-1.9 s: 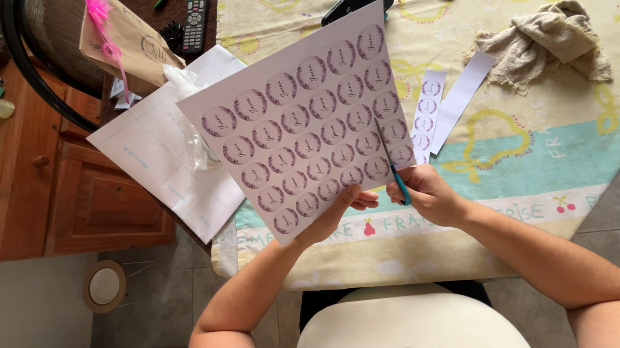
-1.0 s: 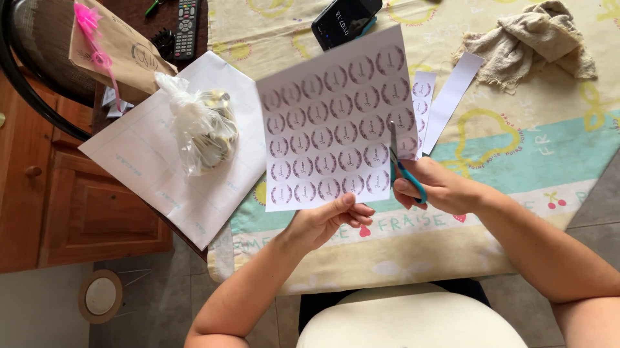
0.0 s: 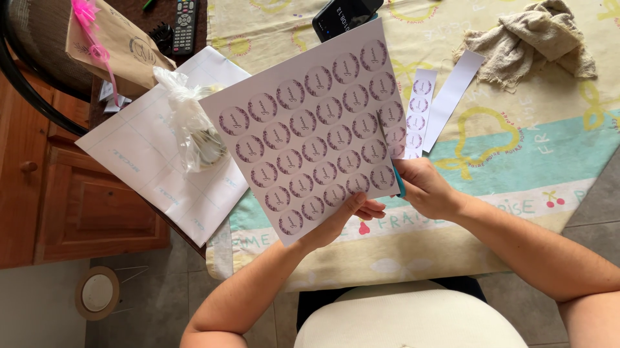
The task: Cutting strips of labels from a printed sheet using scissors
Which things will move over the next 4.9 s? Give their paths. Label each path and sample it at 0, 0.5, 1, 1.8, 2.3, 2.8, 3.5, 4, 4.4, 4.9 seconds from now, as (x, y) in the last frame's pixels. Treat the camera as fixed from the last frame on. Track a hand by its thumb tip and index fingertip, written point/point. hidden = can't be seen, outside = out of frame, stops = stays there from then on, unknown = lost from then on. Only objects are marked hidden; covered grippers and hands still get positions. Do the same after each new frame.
printed sheet of round purple labels: (309, 132) (318, 134) (338, 121) (342, 124) (346, 127) (345, 130) (355, 139) (355, 146) (360, 148) (300, 73)
teal-handled scissors: (391, 160) (394, 157) (417, 149) (419, 140) (421, 132) (425, 134) (436, 123) (442, 120) (450, 115) (440, 105)
left hand: (362, 193)/(383, 202) (365, 198)/(384, 207) (351, 193)/(369, 191) (358, 201)/(373, 203) (358, 204)/(373, 205) (359, 210)/(376, 211) (369, 215)/(385, 218) (369, 222)/(385, 226) (372, 220)/(389, 226) (341, 148)/(363, 147)
right hand: (384, 174)/(387, 189) (390, 170)/(392, 186) (407, 160)/(401, 160) (410, 152)/(396, 157) (412, 152)/(398, 153) (416, 149)/(403, 148) (421, 140)/(406, 146) (425, 139)/(415, 140) (432, 132)/(424, 137) (443, 115)/(419, 143)

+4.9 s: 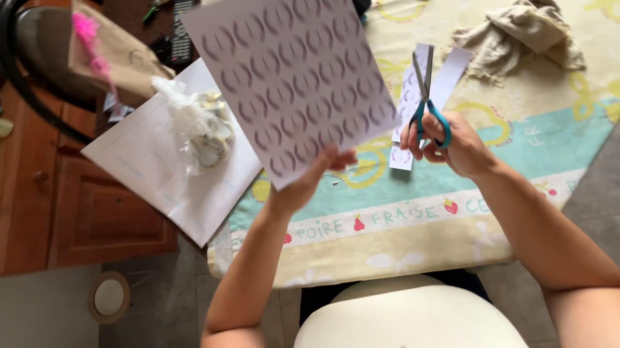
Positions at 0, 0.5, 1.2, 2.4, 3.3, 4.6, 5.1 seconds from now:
printed sheet of round purple labels: (289, 77) (280, 71) (292, 76) (285, 79) (317, 84) (347, 87) (345, 95)
teal-handled scissors: (425, 102) (377, 151) (379, 146) (378, 149) (390, 145) (405, 144) (406, 132)
left hand: (330, 148)/(352, 146) (327, 141)/(325, 127) (336, 142)/(336, 130) (330, 143)/(334, 134) (342, 155)/(350, 150) (345, 166)/(349, 161) (366, 162)/(375, 160)
right hand: (428, 113)/(408, 140) (373, 167)/(376, 181) (375, 164)/(379, 179) (375, 170)/(383, 187) (379, 161)/(382, 177) (408, 163)/(408, 186) (400, 150)/(398, 160)

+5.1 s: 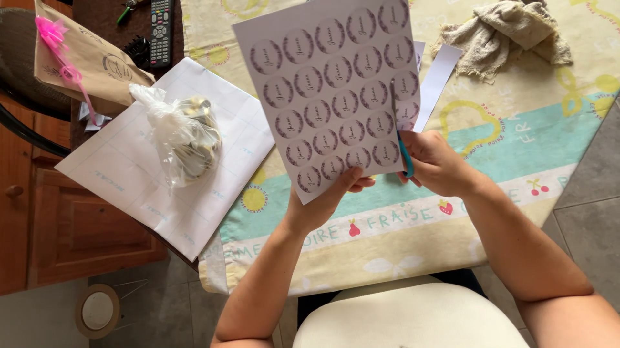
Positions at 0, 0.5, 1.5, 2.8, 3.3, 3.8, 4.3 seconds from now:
printed sheet of round purple labels: (334, 100) (332, 101) (352, 102) (373, 114) (379, 117) (358, 109) (254, 96)
teal-handled scissors: (398, 135) (398, 129) (409, 118) (434, 99) (440, 95) (439, 92) (365, 169)
left hand: (359, 169)/(369, 166) (362, 171)/(372, 165) (371, 183)/(382, 178) (380, 197)/(392, 197) (382, 202)/(392, 200) (374, 183)/(382, 185) (327, 147)/(322, 137)
right hand: (393, 155)/(392, 164) (393, 147)/(390, 157) (402, 141)/(397, 152) (420, 124)/(413, 136) (428, 122)/(420, 130) (426, 115)/(419, 140) (364, 186)/(372, 195)

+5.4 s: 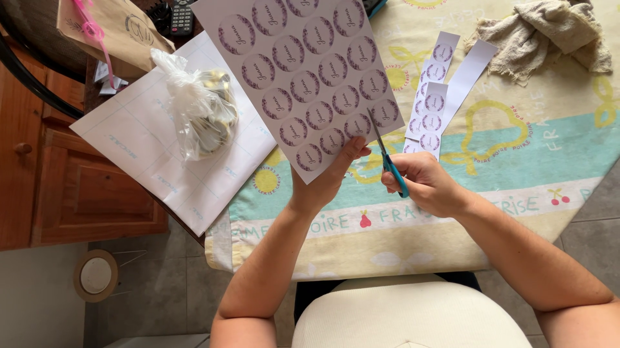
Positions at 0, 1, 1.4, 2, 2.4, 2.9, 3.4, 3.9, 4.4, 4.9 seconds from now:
printed sheet of round purple labels: (301, 72) (316, 76) (315, 76) (326, 79) (327, 76) (350, 83) (361, 86) (370, 88) (380, 89) (367, 86)
teal-handled scissors: (385, 155) (386, 150) (386, 151) (392, 151) (392, 150) (401, 142) (406, 139) (410, 136) (417, 134) (428, 133)
left hand: (365, 138)/(362, 130) (374, 146)/(371, 142) (375, 144)/(371, 143) (387, 146)/(380, 150) (389, 151)/(377, 150) (402, 160)/(394, 153) (402, 163)/(398, 153) (413, 167)/(405, 155) (393, 176)/(395, 171) (301, 138)/(325, 95)
right hand: (384, 175)/(393, 193) (384, 173)/(389, 191) (383, 173)/(388, 192) (385, 170)/(392, 189) (386, 170)/(392, 190) (392, 160)/(393, 181) (398, 157)/(395, 177) (406, 154)/(409, 172) (414, 155)/(417, 173) (421, 158)/(426, 170)

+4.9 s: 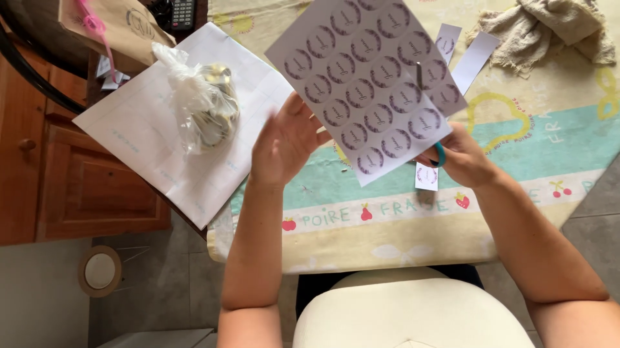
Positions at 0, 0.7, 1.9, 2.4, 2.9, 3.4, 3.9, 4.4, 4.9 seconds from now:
printed sheet of round purple labels: (368, 79) (327, 86) (351, 98) (349, 98) (354, 105) (358, 112) (366, 120) (368, 128) (370, 136)
teal-handled scissors: (429, 126) (428, 155) (404, 137) (401, 134) (401, 134) (403, 130) (408, 126) stops
left hand: (302, 131)/(326, 88) (291, 113)/(291, 85) (319, 128)/(323, 98) (319, 127)/(325, 99) (320, 133)/(330, 110) (324, 139)/(333, 119) (330, 146)/(339, 122) (327, 151)/(337, 130) (336, 154)/(348, 134)
right hand: (422, 151)/(427, 163) (435, 173)/(441, 195) (402, 148)/(399, 161) (397, 145)/(399, 161) (399, 144)/(399, 160) (402, 144)/(398, 157) (404, 141)/(394, 147) stops

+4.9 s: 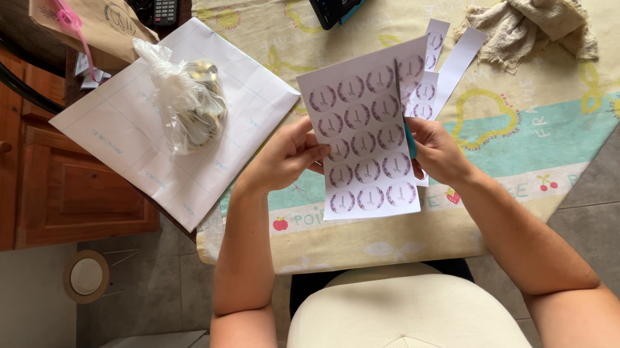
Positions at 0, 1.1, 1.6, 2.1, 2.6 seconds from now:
printed sheet of round purple labels: (362, 130) (366, 89) (365, 70) (395, 48) (412, 34)
teal-handled scissors: (404, 118) (431, 46) (485, 5) (437, 139) (444, 141)
left hand: (328, 150)/(339, 130) (318, 102)/(332, 60) (309, 73)/(330, 13) (323, 21)/outside (324, 8)/outside
right hand: (397, 135)/(390, 141) (418, 72)/(416, 88) (451, 45)/(452, 81) (440, 152)/(463, 151) outside

